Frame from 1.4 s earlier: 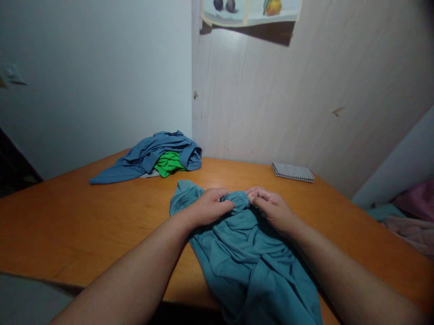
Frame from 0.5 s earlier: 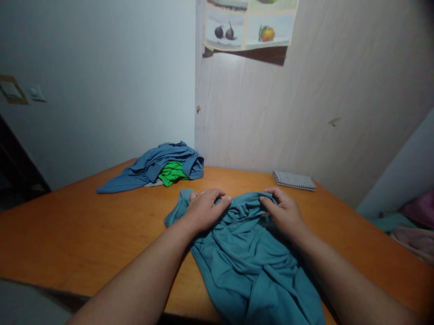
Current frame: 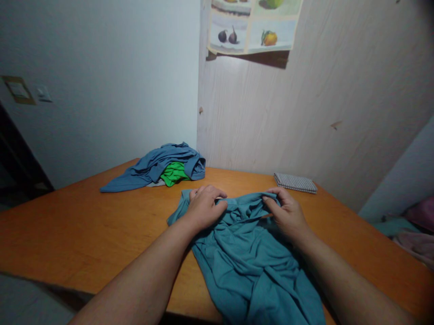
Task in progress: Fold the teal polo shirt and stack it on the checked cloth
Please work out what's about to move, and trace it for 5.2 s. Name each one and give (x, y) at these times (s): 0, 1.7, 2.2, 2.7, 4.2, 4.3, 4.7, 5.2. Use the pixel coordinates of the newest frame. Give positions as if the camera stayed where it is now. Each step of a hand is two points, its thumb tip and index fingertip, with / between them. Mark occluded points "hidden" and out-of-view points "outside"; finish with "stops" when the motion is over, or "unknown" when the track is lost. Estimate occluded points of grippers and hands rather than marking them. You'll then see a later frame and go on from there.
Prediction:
left hand: (225, 202)/(226, 199) (229, 202)/(228, 199) (214, 195)/(211, 195) (218, 190)/(214, 193) (246, 224)/(244, 217) (247, 230)/(245, 219) (242, 230)/(244, 213) (234, 216)/(237, 216)
right hand: (265, 198)/(265, 196) (257, 205)/(257, 211) (270, 195)/(269, 199) (271, 193)/(271, 197) unknown

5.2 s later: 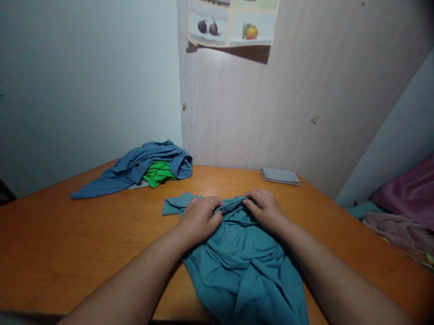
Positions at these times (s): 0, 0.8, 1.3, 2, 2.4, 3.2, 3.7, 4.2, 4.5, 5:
teal polo shirt: (242, 258) (241, 250) (240, 251) (239, 251) (239, 249) (241, 250) (243, 249) (241, 252) stops
left hand: (220, 214)/(224, 213) (193, 174)/(191, 172) (200, 185)/(196, 195) (203, 194)/(194, 206) (199, 191)/(196, 199) (234, 238)/(228, 221) (214, 250)/(219, 252) (213, 206)/(213, 202) (223, 226)/(227, 210) (218, 220)/(223, 215)
right hand: (245, 202)/(242, 202) (252, 194)/(251, 192) (241, 221)/(242, 219) (256, 196)/(251, 193) (254, 195)/(250, 194) (246, 203)/(243, 182) (246, 203)/(237, 197) (245, 203)/(238, 201) (245, 203)/(237, 198) (235, 214)/(233, 191)

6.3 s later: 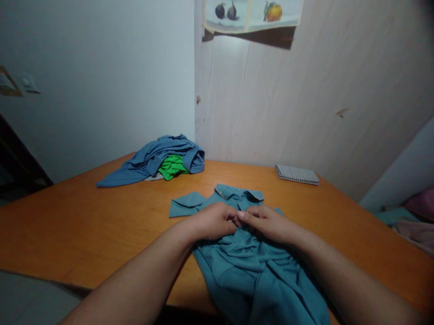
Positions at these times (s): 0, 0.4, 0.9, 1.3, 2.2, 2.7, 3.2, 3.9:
left hand: (231, 229)/(241, 234) (228, 225)/(237, 225) (232, 226)/(237, 227) (235, 226)/(234, 228) (239, 215)/(239, 217) (241, 212)/(239, 215) (240, 215)/(240, 217) (239, 217)/(240, 220)
right hand: (240, 218)/(247, 229) (244, 224)/(249, 227) (246, 225)/(247, 224) (245, 222)/(246, 223) (244, 214)/(248, 218) (244, 219)/(247, 218) (248, 218)/(244, 215) (246, 216)/(247, 218)

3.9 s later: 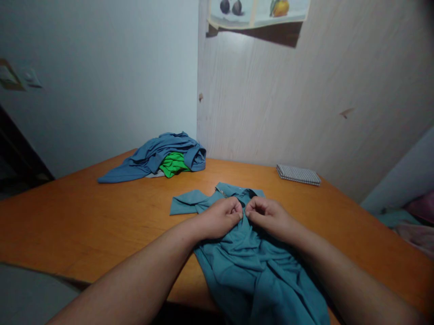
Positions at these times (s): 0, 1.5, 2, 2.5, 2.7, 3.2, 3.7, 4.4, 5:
left hand: (240, 216)/(241, 219) (240, 214)/(236, 202) (240, 215)/(237, 202) (235, 215)/(232, 200) (234, 215)/(232, 201) (236, 217)/(237, 202) (245, 228)/(237, 204) (244, 228)/(231, 226) (232, 219)/(235, 209)
right hand: (247, 215)/(248, 216) (243, 218)/(244, 218) (243, 218)/(244, 220) (242, 218)/(243, 219) (242, 218)/(242, 219) (243, 214)/(244, 217) (248, 210)/(246, 207) (243, 216)/(241, 215) (241, 228)/(244, 223)

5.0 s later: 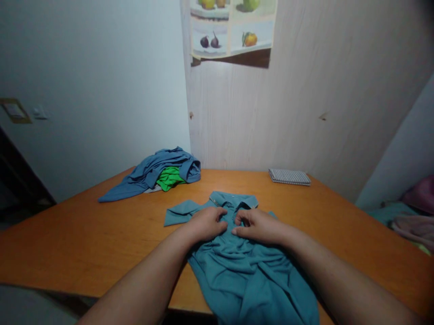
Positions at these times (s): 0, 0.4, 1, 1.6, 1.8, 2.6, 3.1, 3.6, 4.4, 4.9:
left hand: (226, 225)/(229, 216) (225, 218)/(230, 217) (229, 219)/(232, 217) (234, 216)/(235, 215) (234, 214)/(233, 214) (234, 214)/(231, 204) (233, 213)/(229, 202) (234, 217)/(239, 208) (226, 205)/(229, 206) (232, 207)/(238, 204)
right hand: (235, 233)/(238, 229) (238, 227)/(238, 230) (240, 221)/(239, 220) (240, 217)/(240, 217) (240, 218)/(239, 217) (239, 215)/(240, 217) (238, 213)/(240, 216) (241, 215)/(245, 219) (238, 207)/(239, 197) (240, 207)/(240, 211)

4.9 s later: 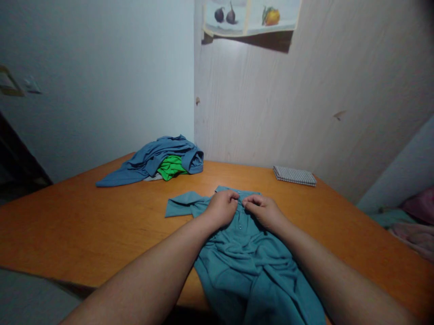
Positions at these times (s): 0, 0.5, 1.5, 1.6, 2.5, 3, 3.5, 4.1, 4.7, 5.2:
left hand: (236, 201)/(241, 200) (236, 203)/(239, 206) (242, 201)/(241, 200) (242, 201)/(242, 201) (247, 208)/(249, 204) (247, 204)/(249, 205) (246, 206)/(243, 206) (241, 209)/(240, 199) (247, 209)/(242, 197) (250, 201)/(249, 203)
right hand: (244, 203)/(244, 207) (243, 204)/(243, 208) (258, 203)/(257, 204) (258, 204)/(257, 205) (252, 205)/(256, 203) (252, 205)/(255, 205) (248, 209)/(251, 209) (247, 210)/(250, 209) (248, 209)/(250, 208) (253, 200)/(250, 206)

